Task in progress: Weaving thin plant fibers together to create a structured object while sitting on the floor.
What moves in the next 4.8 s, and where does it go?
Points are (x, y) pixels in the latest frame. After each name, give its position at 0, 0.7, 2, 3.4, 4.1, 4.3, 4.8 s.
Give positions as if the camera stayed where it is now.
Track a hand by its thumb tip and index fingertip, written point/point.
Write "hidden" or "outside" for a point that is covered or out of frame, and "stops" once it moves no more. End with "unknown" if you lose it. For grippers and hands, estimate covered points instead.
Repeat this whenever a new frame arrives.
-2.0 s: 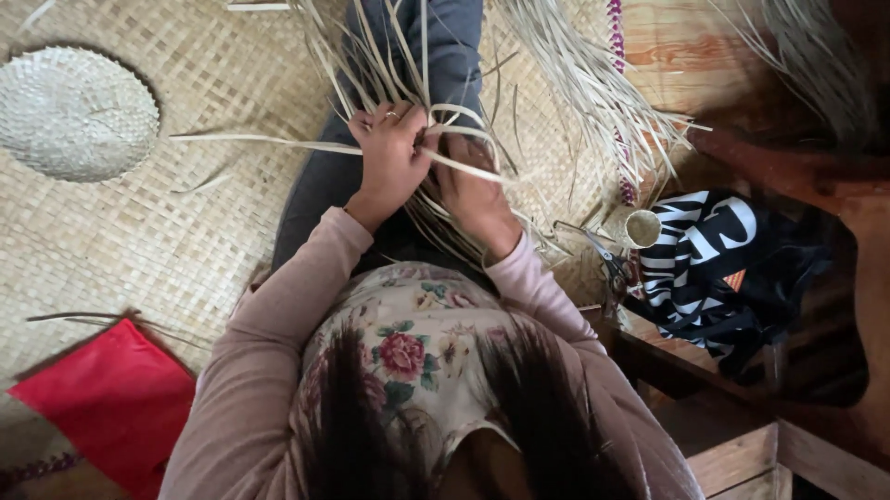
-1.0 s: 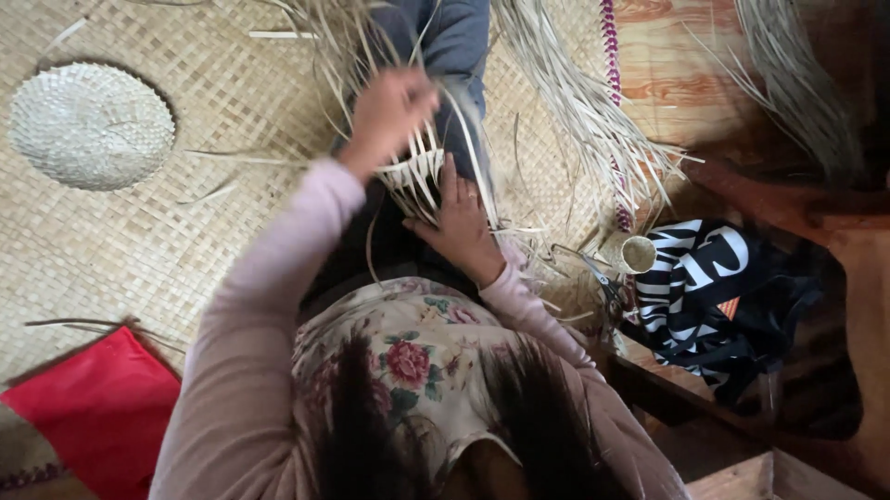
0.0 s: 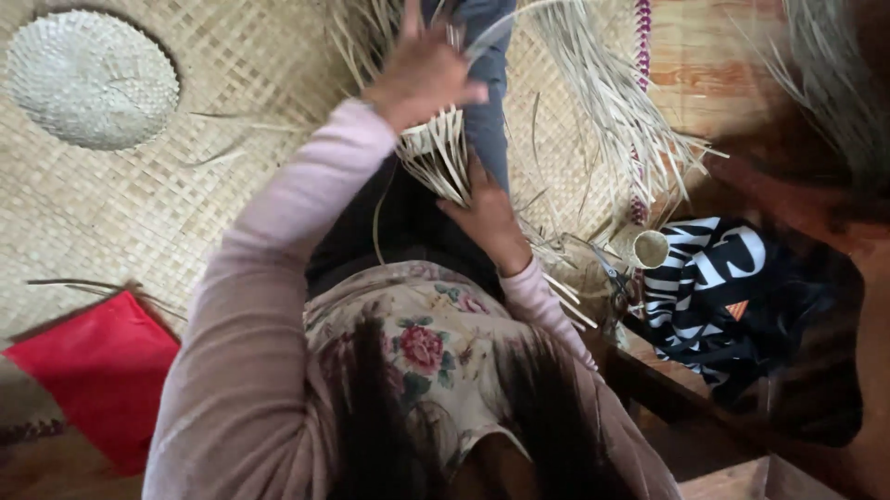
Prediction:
partly woven bundle of plant fibers: (431, 132) (421, 139) (433, 139) (434, 137) (429, 134) (432, 137) (400, 158)
left hand: (487, 100)/(453, 89) (396, 136)/(392, 132) (422, 136)/(428, 137) (420, 132)/(418, 132) (426, 136)/(415, 136) (431, 149)/(422, 152) (417, 150)/(409, 147)
right hand: (442, 208)/(473, 149) (446, 125)/(440, 102) (442, 146)/(440, 153) (443, 160)/(451, 160) (436, 152)/(430, 155) (447, 144)/(437, 152) (542, 43)/outside

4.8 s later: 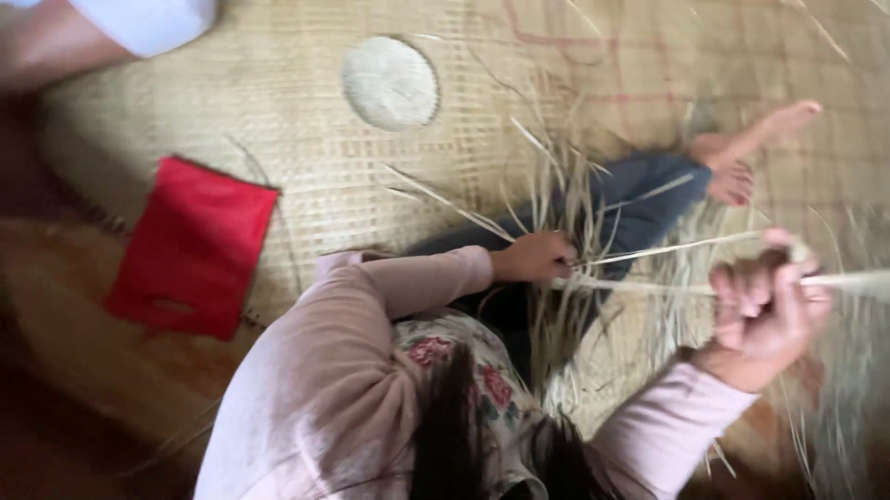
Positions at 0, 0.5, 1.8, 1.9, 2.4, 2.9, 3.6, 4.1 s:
partly woven bundle of plant fibers: (573, 269) (564, 252) (596, 282) (590, 281) (610, 283) (593, 288) (608, 279) (600, 286)
left hand: (565, 274)/(560, 268) (559, 250)/(552, 248) (590, 266)/(583, 269) (590, 267)/(581, 269) (603, 271)/(592, 276) (608, 225)/(613, 239) (594, 271)/(590, 269) (586, 256)/(589, 251)
right hand: (757, 274)/(761, 235) (695, 276)/(722, 269) (601, 375)/(606, 370) (609, 406)/(613, 396) (601, 305)/(619, 301) (568, 337)/(571, 339) (583, 338)/(609, 330) (554, 324)/(623, 312)

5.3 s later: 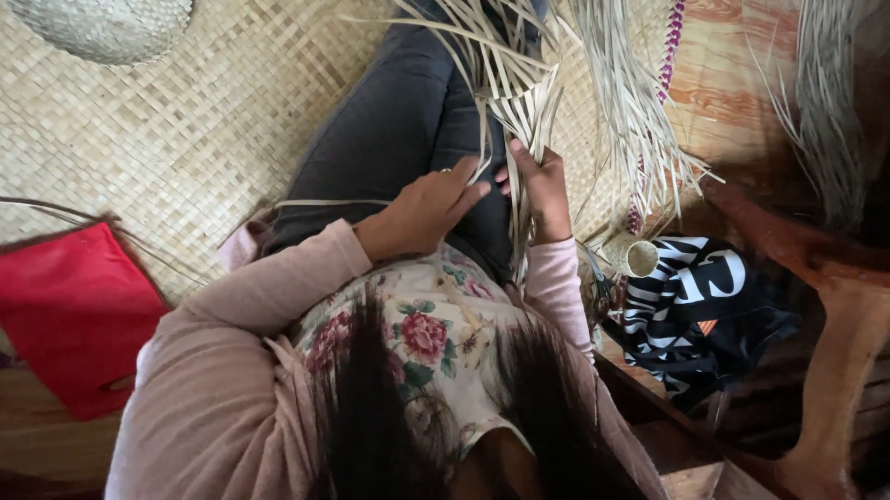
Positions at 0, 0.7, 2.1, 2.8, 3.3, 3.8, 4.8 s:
partly woven bundle of plant fibers: (520, 100) (491, 98) (496, 105) (517, 96) (507, 97) (512, 96) (512, 86)
left hand: (485, 192)/(477, 164) (500, 206)/(480, 178) (463, 127)/(447, 100) (485, 110)/(477, 105) (475, 108)/(468, 108) (500, 113)/(463, 77) (499, 116)/(517, 84)
right hand: (516, 139)/(513, 155) (482, 176)/(496, 149) (516, 165)/(486, 166) (537, 144)/(488, 160) (528, 148)/(484, 167) (525, 150)/(484, 170) (517, 162)/(495, 170)

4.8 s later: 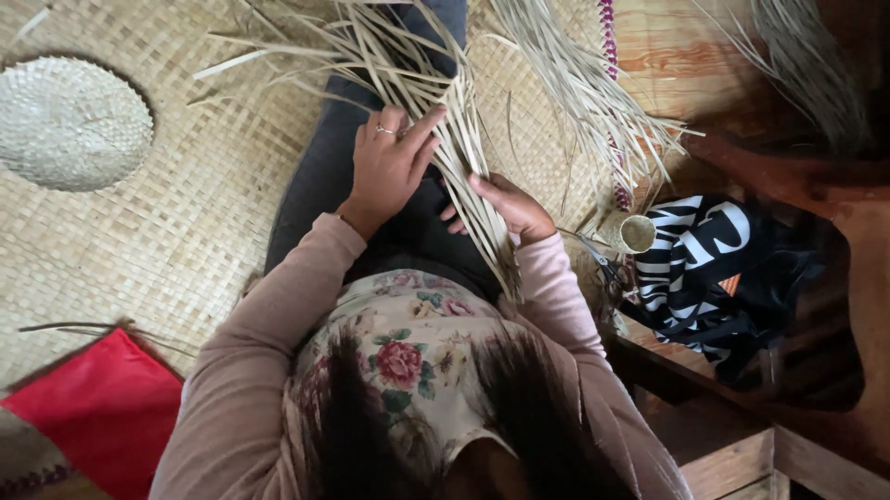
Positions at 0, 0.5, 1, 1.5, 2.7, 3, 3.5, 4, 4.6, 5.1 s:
partly woven bundle of plant fibers: (448, 108) (444, 113) (420, 130) (400, 147) (412, 121) (406, 141) (401, 124) (416, 120) (416, 142) (402, 137)
left hand: (437, 140)/(447, 108) (414, 146)/(422, 117) (397, 144)/(379, 137) (398, 112)/(417, 92) (388, 109)/(368, 64) (435, 138)/(423, 129) (354, 151)/(342, 162) (402, 39)/outside outside outside
right hand: (473, 176)/(459, 186) (448, 224)/(468, 179) (454, 226)/(463, 175) (467, 211)/(439, 184) (482, 232)/(476, 194) (495, 243)/(490, 201) (515, 267)/(510, 220) (517, 282)/(508, 258) (510, 298)/(498, 283) (532, 272)/(502, 263)

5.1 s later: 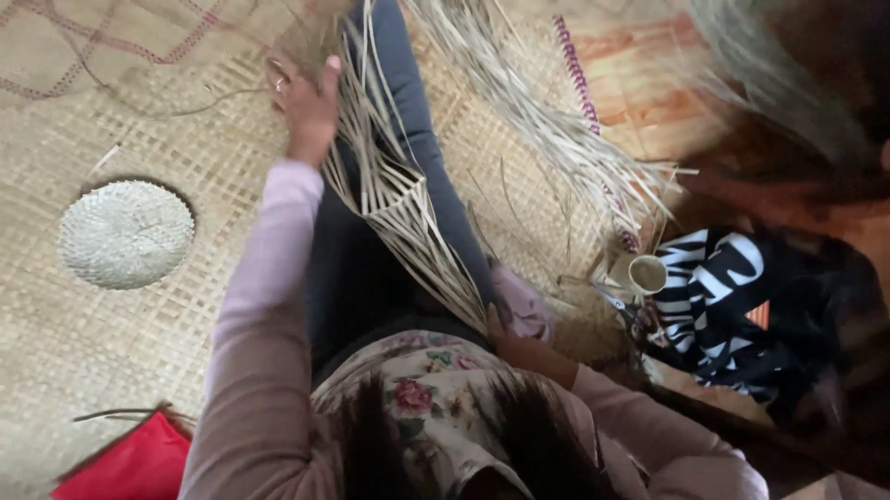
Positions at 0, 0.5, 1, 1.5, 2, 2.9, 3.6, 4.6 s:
partly woven bundle of plant fibers: (395, 203) (396, 202) (403, 190) (402, 195) (398, 194) (401, 193) (405, 178) (409, 181)
left hand: (342, 67)/(286, 50) (409, 197)/(392, 188) (370, 119)/(359, 130) (347, 24)/(361, 4) (285, 43)/(302, 8) (402, 193)/(382, 141) (371, 204)/(381, 201) (226, 167)/(202, 133)
right hand: (532, 317)/(503, 311) (497, 343)/(493, 307) (485, 306)/(484, 272) (492, 309)/(492, 283) (501, 328)/(498, 298) (472, 340)/(475, 263) (436, 236)/(438, 206) (439, 237)/(447, 208)

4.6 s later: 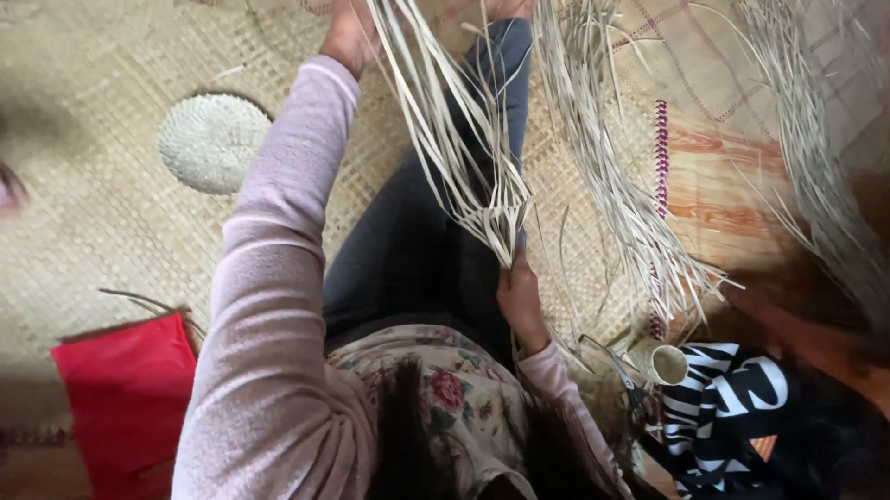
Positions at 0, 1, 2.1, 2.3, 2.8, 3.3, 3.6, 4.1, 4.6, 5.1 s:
partly woven bundle of plant fibers: (492, 211) (476, 199) (424, 239) stops
single plant fiber strip: hidden hidden hidden hidden hidden (653, 224) (603, 261) (540, 226) (591, 245) (615, 254)
left hand: (338, 148)/(324, 111) (420, 142)/(415, 129) (434, 148)/(450, 113) (461, 176)/(476, 145) (534, 202)/(558, 179) (567, 247)/(593, 230) (603, 304)/(605, 264) (580, 244)/(593, 254) (567, 268)/(556, 287) (557, 288)/(554, 309)
right hand: (503, 269)/(516, 246) (489, 274)/(514, 230) (629, 265)/(629, 264) (601, 246)/(616, 240) (600, 217)/(613, 210) (659, 228)/(648, 223) (617, 274)/(607, 267) (559, 317)/(556, 313) (640, 226)/(611, 210) (707, 247)/(680, 213)

